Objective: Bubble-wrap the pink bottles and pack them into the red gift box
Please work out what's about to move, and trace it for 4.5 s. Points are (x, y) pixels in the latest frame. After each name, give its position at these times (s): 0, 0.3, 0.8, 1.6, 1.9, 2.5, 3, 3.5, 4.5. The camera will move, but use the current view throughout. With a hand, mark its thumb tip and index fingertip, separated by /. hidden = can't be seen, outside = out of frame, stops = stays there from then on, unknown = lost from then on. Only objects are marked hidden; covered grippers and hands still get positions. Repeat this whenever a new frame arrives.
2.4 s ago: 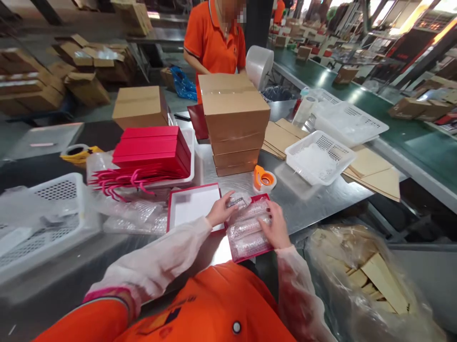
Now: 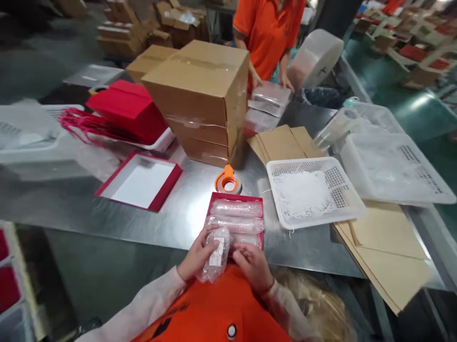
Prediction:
small bubble-wrapped bottle: (216, 253) (218, 260) (225, 270) (235, 243) (238, 236) (226, 199) (234, 201) (230, 200) (229, 202)
left hand: (221, 245)/(219, 228) (221, 267)/(222, 248) (215, 262)/(225, 255) (237, 245)/(232, 210) (239, 249)/(242, 225) (227, 206)/(228, 200) (229, 201)/(231, 198) unknown
right hand: (237, 254)/(236, 248) (213, 285)/(213, 265) (233, 271)/(222, 259) (239, 240)/(235, 228) (241, 232)/(242, 225) (236, 211)/(235, 205) (239, 213)/(236, 206) (234, 207)/(231, 200) (234, 209)/(229, 204)

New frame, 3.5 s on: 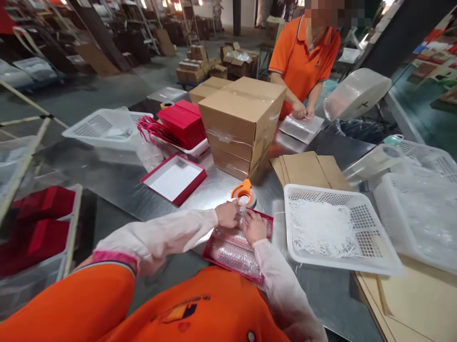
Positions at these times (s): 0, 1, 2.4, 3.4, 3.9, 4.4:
right hand: (244, 221)/(242, 214) (243, 222)/(239, 216) (318, 241)/(314, 237) (308, 230)/(309, 220) (325, 219)/(324, 218) (323, 219)/(322, 218)

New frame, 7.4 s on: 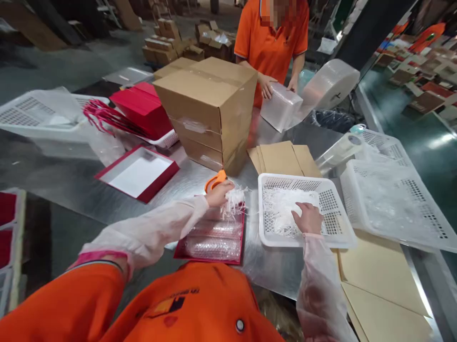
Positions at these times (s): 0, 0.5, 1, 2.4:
handful of white shredded paper: (233, 200) (230, 211) (227, 211) (234, 214)
left hand: (228, 198)/(234, 197) (224, 212)/(228, 203) (225, 214)/(229, 209) (250, 242)/(251, 245)
right hand: (290, 210)/(292, 204) (233, 207)/(232, 211) (234, 209)/(234, 213) (305, 213)/(311, 208)

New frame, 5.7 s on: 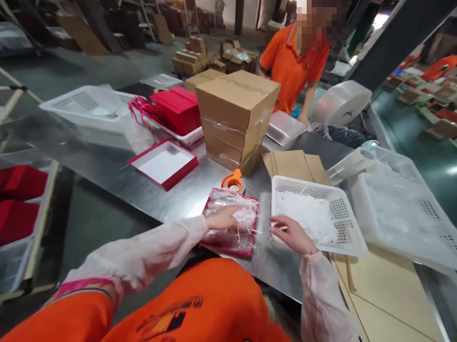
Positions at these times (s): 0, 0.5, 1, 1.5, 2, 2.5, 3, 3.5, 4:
handful of white shredded paper: (245, 219) (222, 234) (227, 235) stops
left hand: (240, 223)/(246, 219) (215, 235)/(215, 236) (214, 237)/(219, 236) (196, 213)/(200, 211) (200, 225)/(200, 227) (210, 233)/(207, 239) (224, 230)/(222, 237) (230, 210)/(233, 206) (230, 200)/(235, 194)
right hand: (268, 228)/(265, 220) (229, 239)/(229, 237) (251, 221)/(250, 222) (264, 223)/(264, 222) (245, 241)/(245, 243) (297, 215)/(297, 212) (289, 207)/(286, 207) (297, 205)/(298, 197) (241, 227)/(245, 213)

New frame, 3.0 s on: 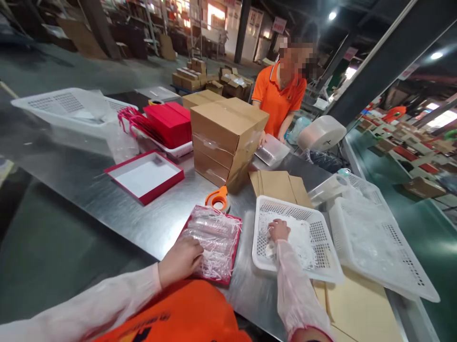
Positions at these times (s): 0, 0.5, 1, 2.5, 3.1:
left hand: (202, 253)/(199, 260) (211, 230)/(214, 225) (213, 218)/(218, 212) (222, 237)/(230, 231) (211, 243)/(214, 239)
right hand: (271, 227)/(268, 227) (279, 226)/(280, 217) (221, 248)/(227, 233) (221, 236)/(223, 210) (221, 242)/(230, 217)

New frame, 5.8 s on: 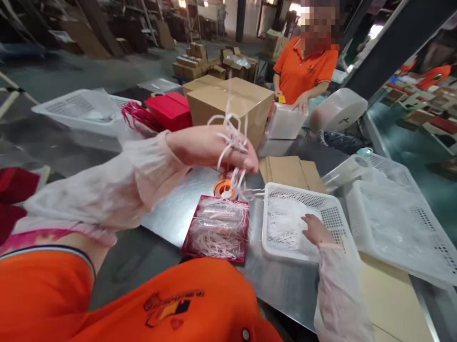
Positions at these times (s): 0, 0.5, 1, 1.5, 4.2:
red gift box base: (217, 230) (217, 231) (218, 229) (220, 227) (188, 214)
small tuft of white paper strips: (233, 152) (202, 209) (217, 219) (215, 212) (215, 212)
left hand: (261, 167)/(254, 171) (210, 204)/(207, 208) (205, 218)/(215, 217) (206, 226)/(210, 228) unknown
right hand: (307, 230)/(300, 217) (238, 243)/(251, 229) (248, 225)/(246, 227) (200, 268)/(193, 263) (216, 215)/(222, 214)

